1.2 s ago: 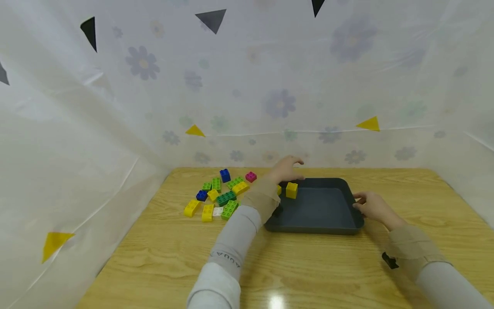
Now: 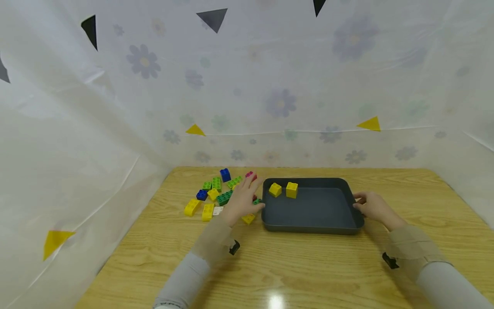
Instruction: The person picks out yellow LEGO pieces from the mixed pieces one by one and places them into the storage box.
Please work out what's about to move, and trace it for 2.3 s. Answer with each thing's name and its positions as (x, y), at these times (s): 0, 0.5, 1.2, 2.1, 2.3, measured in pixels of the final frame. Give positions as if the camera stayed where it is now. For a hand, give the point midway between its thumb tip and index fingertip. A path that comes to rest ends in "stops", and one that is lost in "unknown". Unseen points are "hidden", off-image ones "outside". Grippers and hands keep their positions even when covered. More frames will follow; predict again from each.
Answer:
flat yellow square LEGO piece: (249, 219) (249, 219) (251, 217) (257, 194) hidden
left hand: (267, 192) (258, 216) (255, 221) (263, 198) unknown

